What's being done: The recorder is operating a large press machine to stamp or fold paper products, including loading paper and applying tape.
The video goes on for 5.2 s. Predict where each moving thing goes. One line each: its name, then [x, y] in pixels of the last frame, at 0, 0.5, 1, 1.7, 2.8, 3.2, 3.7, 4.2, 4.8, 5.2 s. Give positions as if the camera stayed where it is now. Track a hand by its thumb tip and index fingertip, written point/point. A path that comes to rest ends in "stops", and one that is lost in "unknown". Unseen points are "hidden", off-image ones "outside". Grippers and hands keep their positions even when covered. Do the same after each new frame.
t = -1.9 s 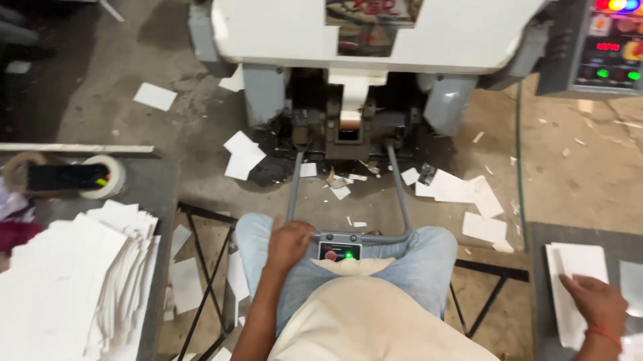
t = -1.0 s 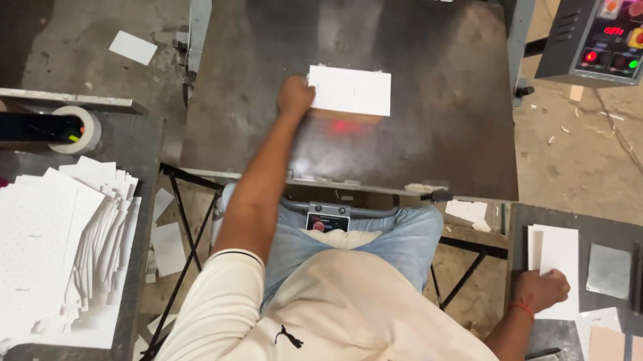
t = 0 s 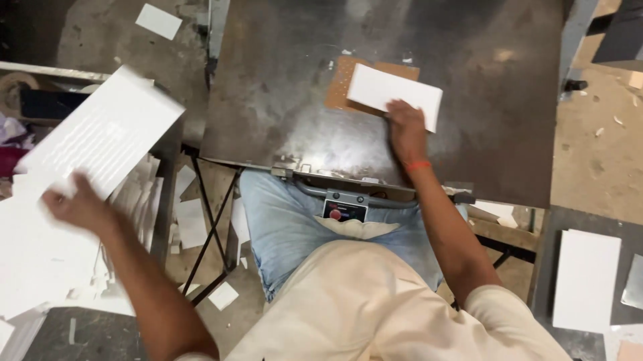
white paper sheet: [102, 138] [69, 219] [69, 219] [69, 219] [69, 219] [69, 219] [69, 219] [69, 219] hidden hidden
white paper sheet: [395, 95] [375, 78] [374, 83] outside hidden hidden [376, 85] [375, 85] [66, 221] [66, 221]
white paper sheet: [587, 281] [587, 281] [587, 281] [587, 281] [605, 303] [592, 299] [594, 292] [622, 233] [376, 88] [373, 83]
left hand: [87, 177]/[65, 182] [70, 246]/[48, 246] [83, 222]/[76, 223] [110, 220]/[96, 221] [323, 208]/[323, 204] [364, 129]/[366, 130] [338, 79]/[325, 74] [340, 78]/[332, 73] [54, 243]/[25, 252] [87, 250]/[79, 239]
right hand: [397, 115]/[392, 105] [370, 100]/[364, 92] [371, 102]/[384, 87] [577, 176]/[588, 171] [565, 293]/[568, 297] [555, 288]/[567, 293] [564, 287]/[569, 291] [606, 258]/[599, 246] [384, 111]/[372, 99] [376, 108]/[369, 97]

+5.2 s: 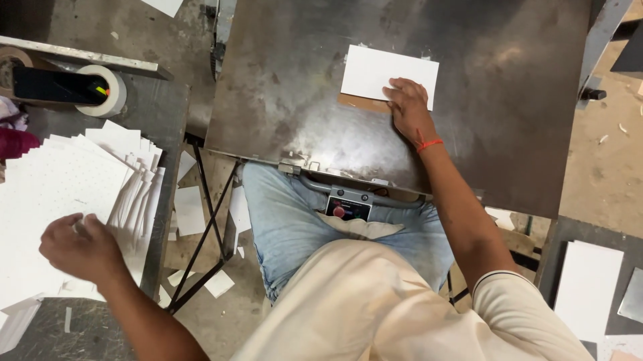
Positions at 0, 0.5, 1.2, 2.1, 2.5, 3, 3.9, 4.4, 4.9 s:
white paper sheet: [390, 77] [390, 73] outside hidden hidden [405, 49] [205, 88] [75, 214] [75, 214]
white paper sheet: [589, 292] [589, 292] [589, 292] [593, 281] [612, 307] [589, 297] [452, 133] [388, 83] [391, 77]
left hand: [86, 239]/[77, 228] [98, 232]/[85, 226] [106, 223]/[87, 228] [125, 228]/[97, 236] [179, 191]/[148, 195] [364, 73]/[364, 70] [185, 131]/[168, 132] [78, 251]/[50, 251] [87, 211]/[92, 207]
right hand: [390, 103]/[384, 92] [383, 96]/[402, 86] [506, 153]/[513, 145] [575, 271]/[590, 276] [571, 301]/[585, 307] [560, 291]/[577, 294] [448, 150]/[442, 138] [382, 106]/[375, 92] [384, 98]/[383, 86]

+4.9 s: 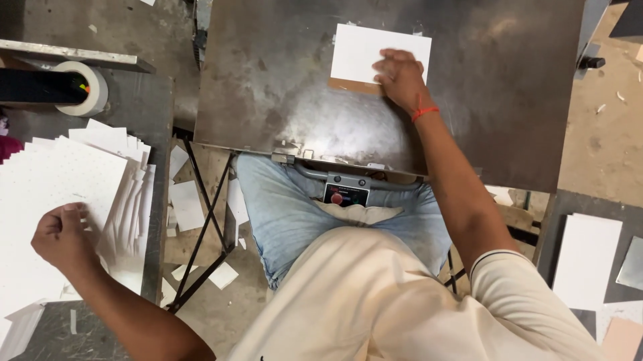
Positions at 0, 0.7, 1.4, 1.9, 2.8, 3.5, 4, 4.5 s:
white paper sheet: [381, 57] [391, 40] hidden hidden [391, 52] [339, 62] [69, 227] [77, 217]
white paper sheet: [587, 263] [587, 263] [587, 263] [599, 281] [593, 276] [600, 216] [393, 73] [391, 64]
left hand: [72, 213]/[77, 208] [85, 211]/[80, 216] [107, 222]/[86, 226] [195, 192]/[179, 187] [341, 33]/[337, 33] [294, 78]/[283, 77] [68, 266]/[30, 277] [121, 231]/[101, 230]
right hand: [375, 80]/[374, 68] [356, 95]/[362, 86] [559, 241]/[596, 258] [574, 252]/[592, 258] [559, 263]/[575, 264] [580, 225]/[579, 216] [381, 95]/[370, 83] [375, 89]/[370, 78]

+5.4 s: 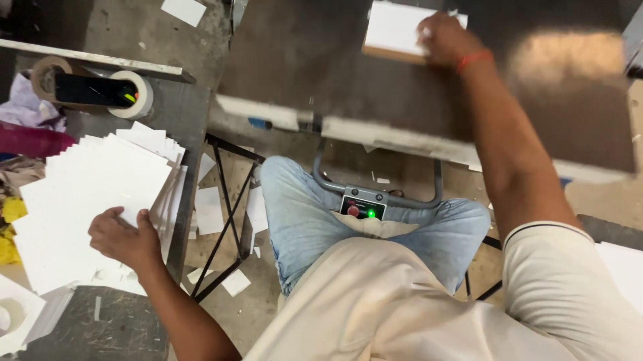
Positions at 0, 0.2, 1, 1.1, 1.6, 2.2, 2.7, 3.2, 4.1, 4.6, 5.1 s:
white paper sheet: [412, 29] hidden hidden hidden hidden [396, 78] [332, 73] [99, 201] stops
white paper sheet: [623, 271] [623, 271] [623, 271] [628, 301] [631, 309] [617, 293] [522, 139] [397, 76] [399, 71] [409, 47] hidden
left hand: [145, 217]/[123, 215] [145, 218]/[123, 217] [350, 197]/[352, 192] [370, 212]/[371, 206] [363, 201]/[362, 199] [364, 73]/[347, 62] [300, 88]/[291, 88] [94, 255]/[63, 262] [149, 202]/[124, 197] [172, 179]/[167, 175] [149, 201]/[125, 195]

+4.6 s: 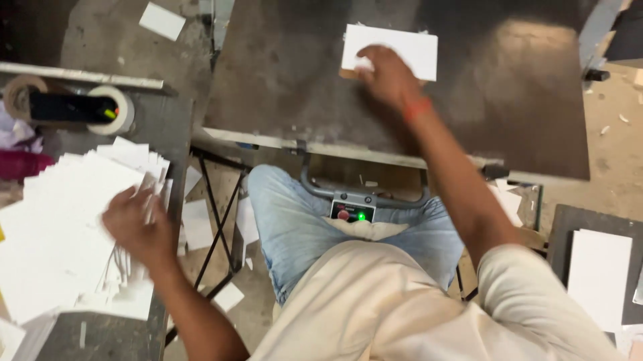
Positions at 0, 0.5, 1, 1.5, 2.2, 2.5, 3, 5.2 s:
white paper sheet: [390, 53] hidden hidden hidden [390, 79] [380, 86] [383, 86] [79, 232]
white paper sheet: [599, 279] [599, 279] [607, 284] [613, 293] [617, 284] [638, 256] [463, 129] hidden
left hand: [158, 199]/[152, 196] [135, 222]/[110, 218] [147, 219]/[105, 217] [205, 199]/[190, 196] [341, 79]/[339, 77] [349, 87]/[340, 82] [355, 86]/[331, 77] [129, 246]/[107, 244]
right hand: [366, 75]/[369, 64] [607, 233]/[623, 253] [574, 264]/[601, 272] [581, 300]/[586, 299] [587, 284]/[594, 286] [622, 283]/[615, 273] [452, 143]/[449, 128] unknown

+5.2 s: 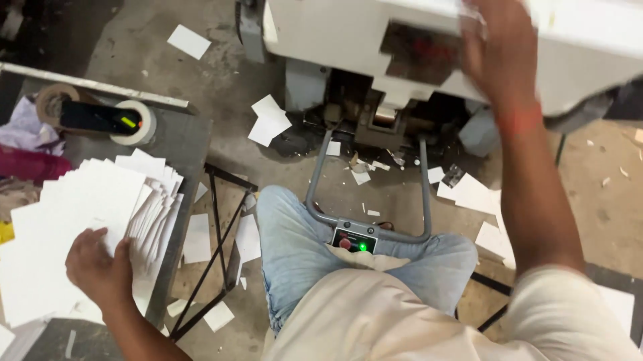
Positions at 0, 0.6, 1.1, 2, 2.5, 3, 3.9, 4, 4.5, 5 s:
white paper sheet: hidden hidden hidden [392, 118] [151, 159] [85, 220] [88, 224] [78, 226] stops
white paper sheet: [615, 313] [615, 313] outside [636, 339] [457, 159] [397, 120] [398, 119] [401, 110] hidden hidden
left hand: [130, 247]/[109, 242] [284, 208]/[285, 204] [372, 212]/[372, 207] [361, 111]/[353, 106] [136, 196]/[115, 192] [110, 259]/[101, 258] [126, 257]/[105, 259] [128, 256]/[104, 258] [124, 265]/[88, 268] [133, 261]/[100, 266]

